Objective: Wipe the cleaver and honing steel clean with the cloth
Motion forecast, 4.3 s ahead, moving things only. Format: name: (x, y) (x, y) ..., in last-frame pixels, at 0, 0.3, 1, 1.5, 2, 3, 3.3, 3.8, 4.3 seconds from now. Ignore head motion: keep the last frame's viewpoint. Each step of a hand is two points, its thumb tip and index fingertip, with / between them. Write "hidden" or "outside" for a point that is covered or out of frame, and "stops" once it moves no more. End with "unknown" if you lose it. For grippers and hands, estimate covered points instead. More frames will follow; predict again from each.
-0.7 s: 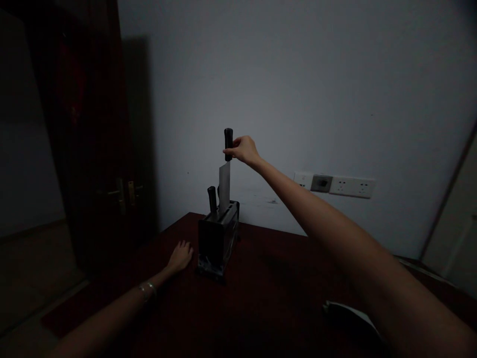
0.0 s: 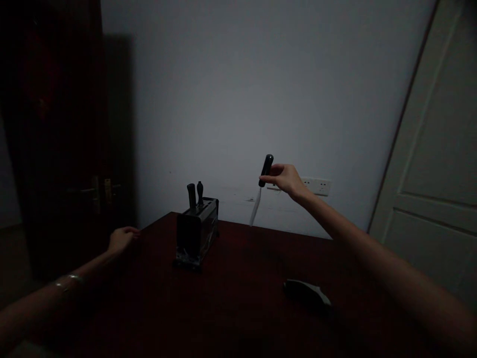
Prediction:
steel cleaver with black handle: (258, 198) (279, 220) (282, 229) (281, 232) (280, 225) (274, 241) (275, 242) (279, 250) (279, 254)
black and grey cloth: (308, 295) (308, 295) (308, 295) (308, 295) (308, 295) (304, 289) (312, 259) (278, 219) (270, 242)
right hand: (259, 178)/(263, 174) (283, 207)/(286, 200) (294, 250)/(283, 239) (284, 261)/(273, 254) (288, 263)/(276, 249) (311, 294)/(303, 283) (313, 262)/(309, 253) (285, 221)/(276, 212) (277, 246)/(269, 240)

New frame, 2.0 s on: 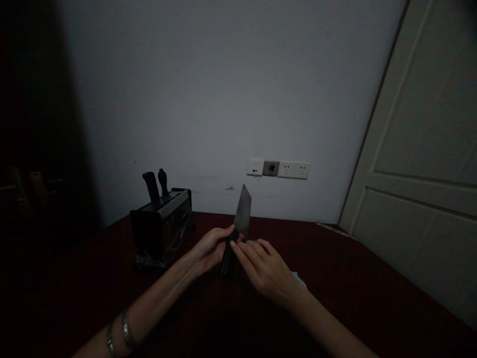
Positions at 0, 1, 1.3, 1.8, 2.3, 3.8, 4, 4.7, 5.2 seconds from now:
steel cleaver with black handle: (241, 217) (238, 235) (238, 236) (242, 245) (240, 250) (248, 253) (248, 253) (248, 238) (246, 239)
black and grey cloth: (299, 280) (276, 279) (284, 248) (248, 208) (237, 235) (249, 219) (253, 215) (249, 254) (250, 261)
left hand: (236, 229)/(241, 238) (222, 252)/(227, 262) (223, 255)/(231, 266) (226, 260)/(233, 272) (225, 260)/(232, 273) (231, 268)/(239, 285) (231, 268)/(239, 286) (229, 266)/(236, 282) (230, 265)/(235, 280)
right hand: (246, 263)/(232, 247) (280, 287)/(272, 276) (282, 253)/(279, 243) (251, 210)/(241, 201) (238, 241)/(229, 235) (252, 227)/(243, 221) (256, 224)/(248, 217) (261, 253)/(248, 247) (263, 263)/(249, 256)

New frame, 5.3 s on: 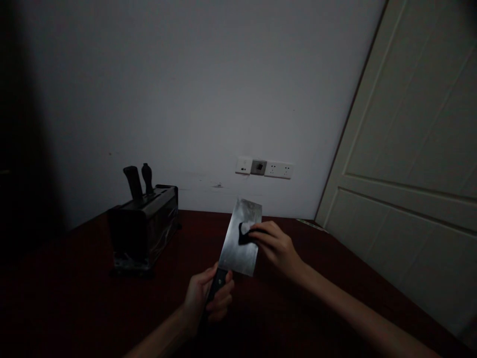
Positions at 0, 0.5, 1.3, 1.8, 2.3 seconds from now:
steel cleaver with black handle: (238, 246) (236, 246) (238, 248) (230, 238) (232, 239)
black and grey cloth: (248, 234) (244, 242) (249, 213) (238, 202) (233, 198)
left hand: (222, 266)/(228, 282) (222, 267)/(227, 283) (221, 267)/(227, 284) (214, 259)/(220, 273) (215, 260)/(222, 276)
right hand: (258, 243)/(248, 237) (256, 249)/(245, 243) (254, 223)/(247, 217) (242, 211)/(236, 208) (236, 205)/(229, 202)

